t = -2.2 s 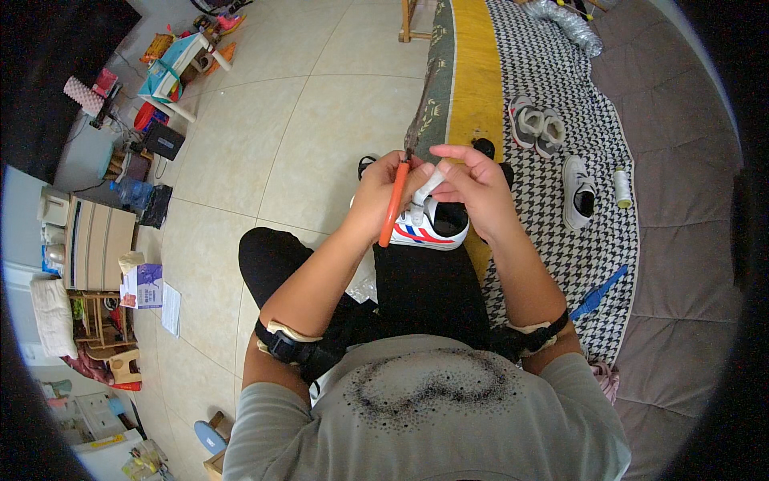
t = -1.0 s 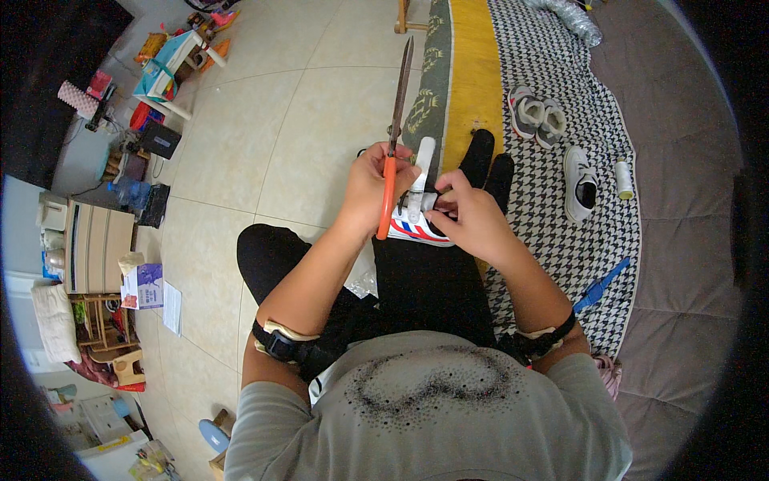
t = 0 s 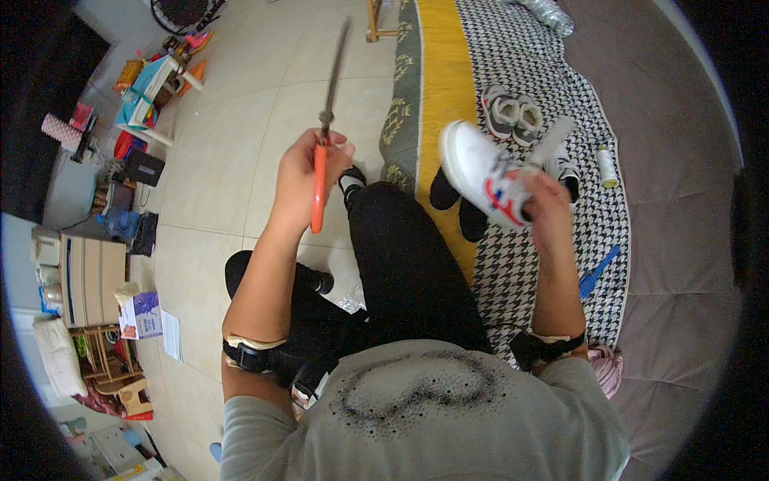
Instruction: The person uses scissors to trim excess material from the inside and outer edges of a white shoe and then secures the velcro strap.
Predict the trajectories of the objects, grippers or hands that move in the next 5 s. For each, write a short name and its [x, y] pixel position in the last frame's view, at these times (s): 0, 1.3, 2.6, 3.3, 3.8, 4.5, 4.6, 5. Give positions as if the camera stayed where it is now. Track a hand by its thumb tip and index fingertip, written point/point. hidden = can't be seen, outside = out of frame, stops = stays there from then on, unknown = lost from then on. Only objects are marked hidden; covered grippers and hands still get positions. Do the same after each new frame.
white sneaker with red and blue stripes: [493, 178] [279, 135] [267, 129] [268, 117] [273, 111] [266, 117] [268, 115] [273, 111]
orange-handled scissors: [323, 136] [485, 210] stops
left hand: [354, 149]/[348, 149] [276, 128]/[273, 122] [269, 141]/[266, 136] [268, 138]/[264, 137] [268, 137]/[269, 138] [267, 135]/[267, 134] stops
right hand: [524, 178]/[511, 177] [290, 106]/[283, 123] [281, 129]/[282, 138] [279, 136]/[278, 133] [278, 137]/[279, 133] [279, 129]/[278, 129] [281, 131]/[279, 130] [279, 138]/[280, 133]

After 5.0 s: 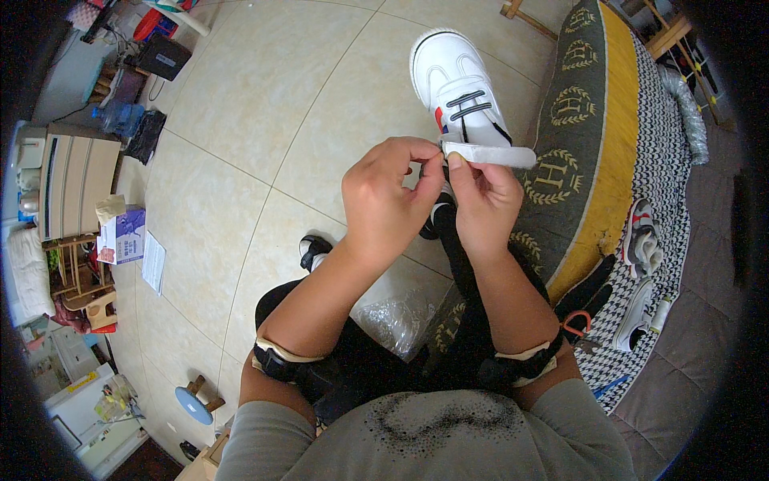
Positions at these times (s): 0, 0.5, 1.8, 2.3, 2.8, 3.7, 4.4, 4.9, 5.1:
white sneaker with red and blue stripes: [463, 108] [439, 111] [428, 113] [446, 107] [454, 106] [455, 106] [434, 112] [457, 107] [450, 111]
left hand: [432, 159]/[430, 153] [428, 160]/[425, 155] [439, 158]/[435, 159] [441, 154]/[434, 142] [434, 158]/[430, 152] [443, 155]/[438, 151] [445, 150]/[446, 157] [440, 154]/[434, 152] [433, 153]/[428, 155]
right hand: [449, 161]/[452, 152] [448, 164]/[450, 154] [457, 157]/[452, 149] [464, 153]/[461, 145] [450, 162]/[455, 149] [453, 163]/[461, 150] [466, 152]/[457, 147] [453, 160]/[458, 145] [451, 162]/[455, 150]

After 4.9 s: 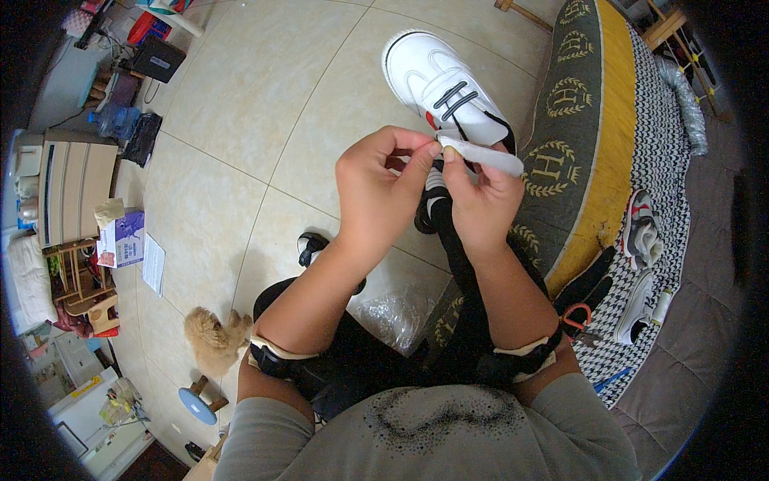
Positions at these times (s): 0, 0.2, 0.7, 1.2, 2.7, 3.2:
white sneaker with red and blue stripes: [448, 100] [442, 103] [417, 107] [436, 104] [423, 113] [421, 115]
right hand: [445, 154]/[450, 138] [443, 155]/[448, 143] [453, 147]/[445, 141] [446, 154]/[450, 143] [443, 154]/[449, 151] [441, 158]/[446, 156]

